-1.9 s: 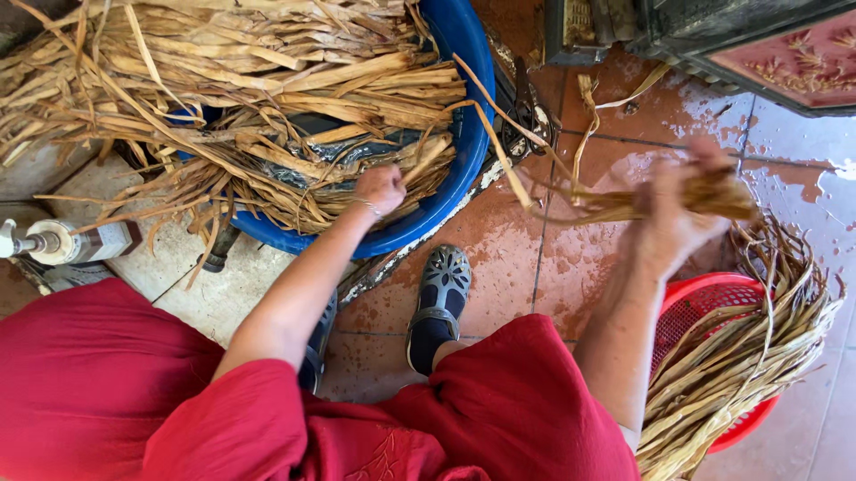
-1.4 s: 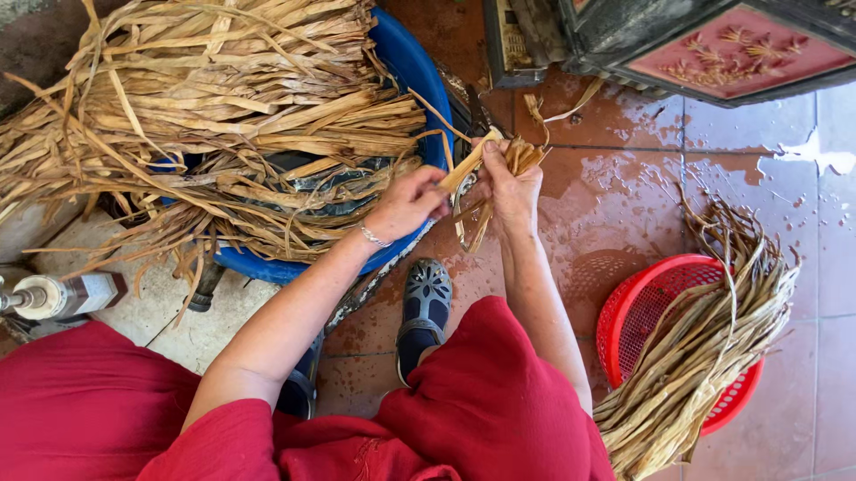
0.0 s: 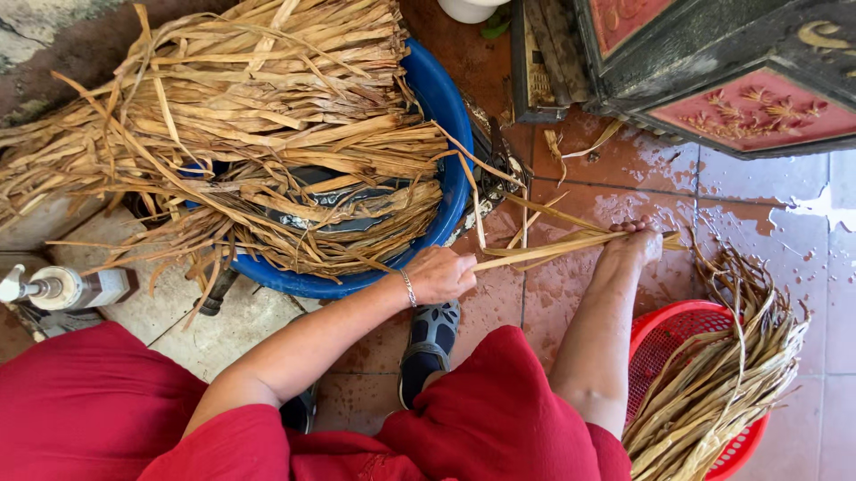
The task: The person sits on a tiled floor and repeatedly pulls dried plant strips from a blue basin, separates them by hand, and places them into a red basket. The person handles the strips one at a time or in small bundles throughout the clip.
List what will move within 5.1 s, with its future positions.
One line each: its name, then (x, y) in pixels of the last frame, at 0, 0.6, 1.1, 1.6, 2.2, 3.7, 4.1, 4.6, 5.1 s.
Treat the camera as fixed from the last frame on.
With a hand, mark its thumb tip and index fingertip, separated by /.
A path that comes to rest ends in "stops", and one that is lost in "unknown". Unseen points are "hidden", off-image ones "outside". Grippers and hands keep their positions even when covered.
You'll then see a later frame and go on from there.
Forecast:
bundle of dried plant strips: (582, 240) (619, 241) (649, 253) (604, 248) (521, 200) (554, 223) (586, 227) (623, 231) (653, 229)
left hand: (472, 272)/(462, 273) (407, 247)/(399, 252) (363, 255)/(366, 253) (386, 224)/(382, 223) (471, 210)/(476, 198) (502, 253)/(492, 258) (476, 273)/(470, 273) (407, 253)/(402, 258) (379, 233)/(380, 231)
right hand: (654, 222)/(654, 224) (734, 242)/(729, 235) (739, 228)/(728, 227) (666, 209)/(642, 208) (514, 176)/(521, 178) (615, 196)/(609, 190) (675, 199)/(669, 199) (759, 220)/(742, 209) (770, 225)/(759, 212)

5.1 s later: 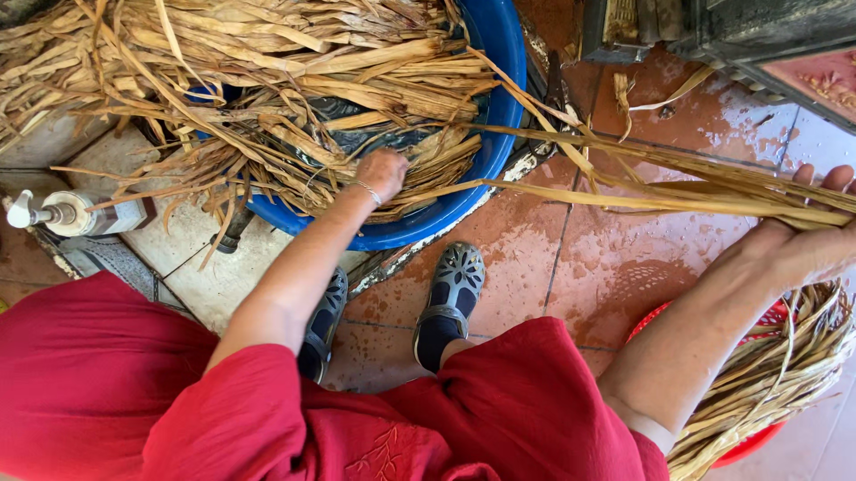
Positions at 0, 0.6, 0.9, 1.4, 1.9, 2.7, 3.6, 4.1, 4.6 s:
bundle of dried plant strips: (722, 196) (686, 206) (633, 180) (523, 156) (526, 152) (580, 193) (674, 185) (695, 101) outside
left hand: (400, 169)/(400, 167) (390, 137)/(389, 142) (382, 120)/(377, 116) (426, 152)/(426, 145) (485, 138)/(481, 116) (533, 208)/(519, 207) (396, 188)/(391, 179) (601, 214)/(629, 85) (280, 10)/outside
right hand: outside (745, 164)/(751, 162) (685, 122)/(684, 126) (524, 104)/(514, 97) (517, 115)/(517, 101) (661, 166)/(656, 163) (836, 181)/(828, 179) outside outside

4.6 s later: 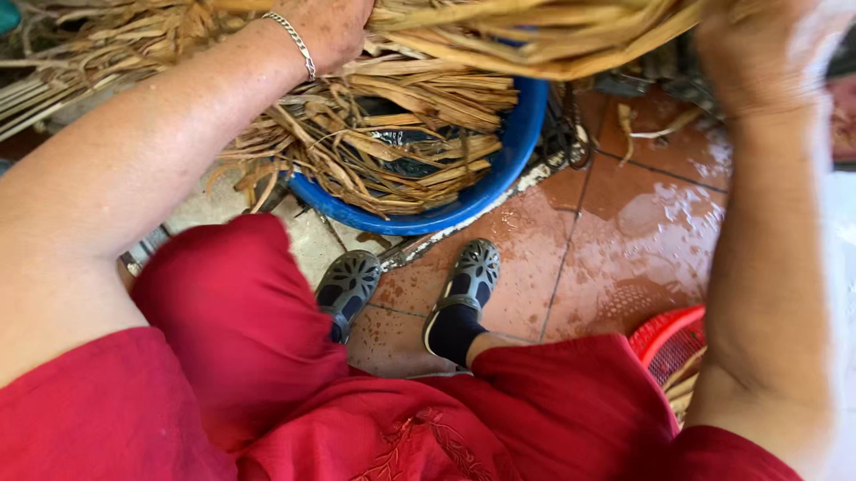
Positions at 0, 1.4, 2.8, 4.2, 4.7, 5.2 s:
bundle of dried plant strips: (548, 33) (475, 129) (784, 453) (719, 364) (717, 376) hidden
left hand: (357, 30)/(358, 17) (362, 154)/(361, 142) (683, 312)/(719, 321) unknown
right hand: (656, 4)/(667, 11) (559, 93)/(558, 102) outside (619, 346)/(660, 345) (604, 273)/(621, 262) (505, 209)/(517, 198)

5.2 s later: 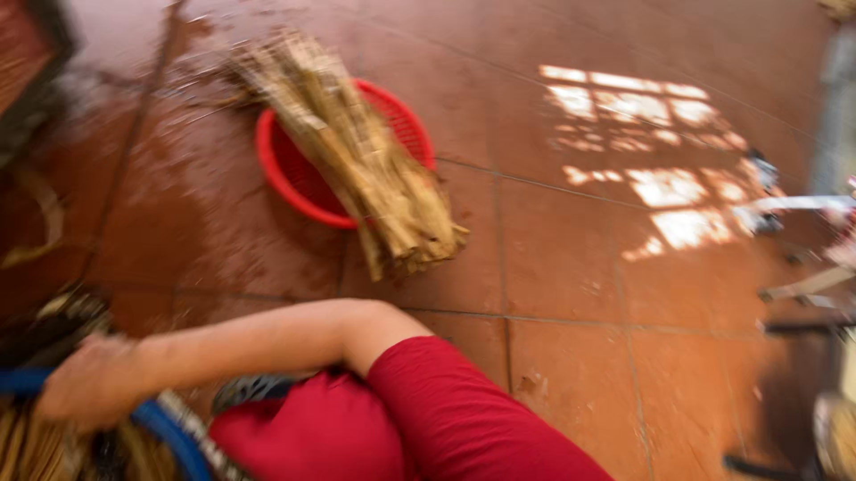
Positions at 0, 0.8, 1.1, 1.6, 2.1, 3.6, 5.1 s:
small bunch of dried plant strips: hidden outside (26, 424) outside outside outside (140, 310)
right hand: (87, 439)/(75, 418) outside outside outside outside outside (182, 118)/(169, 122)

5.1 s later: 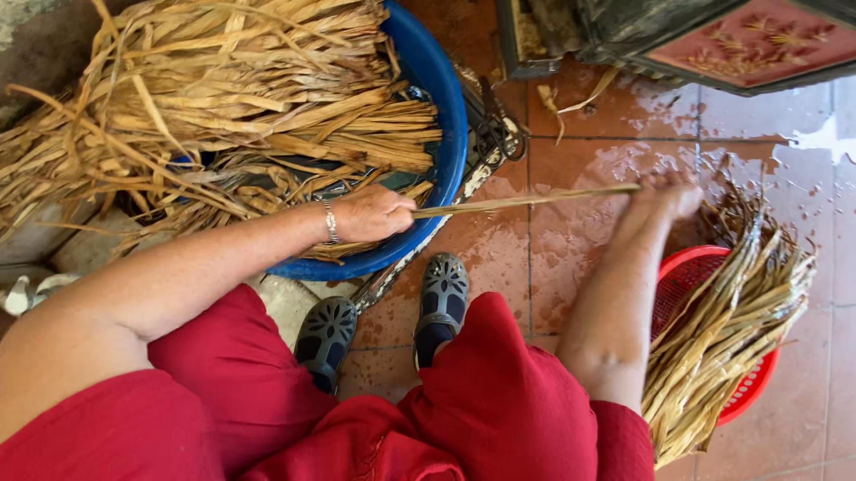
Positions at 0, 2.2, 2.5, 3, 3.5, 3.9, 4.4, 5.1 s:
small bunch of dried plant strips: (535, 199) (477, 158) (490, 149) (521, 163) (533, 188) (551, 215) (495, 191) (461, 217)
left hand: (399, 221)/(390, 229) (356, 109)/(338, 89) (474, 158)/(468, 162) (503, 169)/(487, 192) (477, 204)/(459, 224) (410, 222)/(392, 235) (333, 179)/(327, 182) (354, 128)/(359, 117)
right hand: (690, 184)/(685, 176) (536, 141)/(531, 146) (509, 145)/(504, 139) (558, 133)/(544, 139) (626, 167)/(622, 167) (683, 203)/(680, 203) (548, 159)/(529, 167) (484, 168)/(477, 165)

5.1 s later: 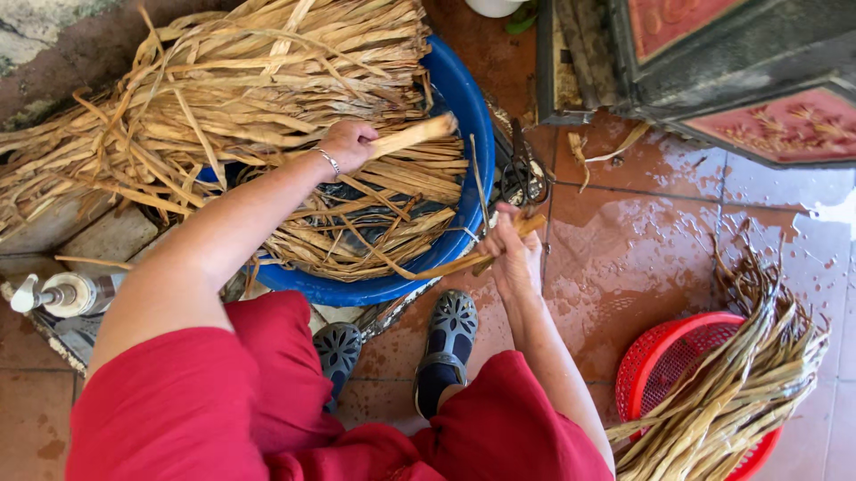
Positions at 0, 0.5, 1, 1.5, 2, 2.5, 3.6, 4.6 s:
small bunch of dried plant strips: (479, 258) (519, 226) (562, 229) (583, 224) (564, 223) (574, 245) (537, 235) (486, 266)
left hand: (372, 149)/(379, 137) (491, 206)/(494, 195) (567, 217)/(547, 226) (565, 235)/(543, 249) (531, 246)/(518, 258) (464, 267)/(449, 273) (364, 182)/(375, 157) (359, 221)/(373, 214)
right hand: (508, 211)/(500, 206) (542, 202)/(545, 199) (586, 206)/(574, 195) (643, 204)/(638, 196) (638, 202)/(633, 192) (681, 236)/(681, 231) (600, 208)/(582, 204) (515, 219)/(501, 219)

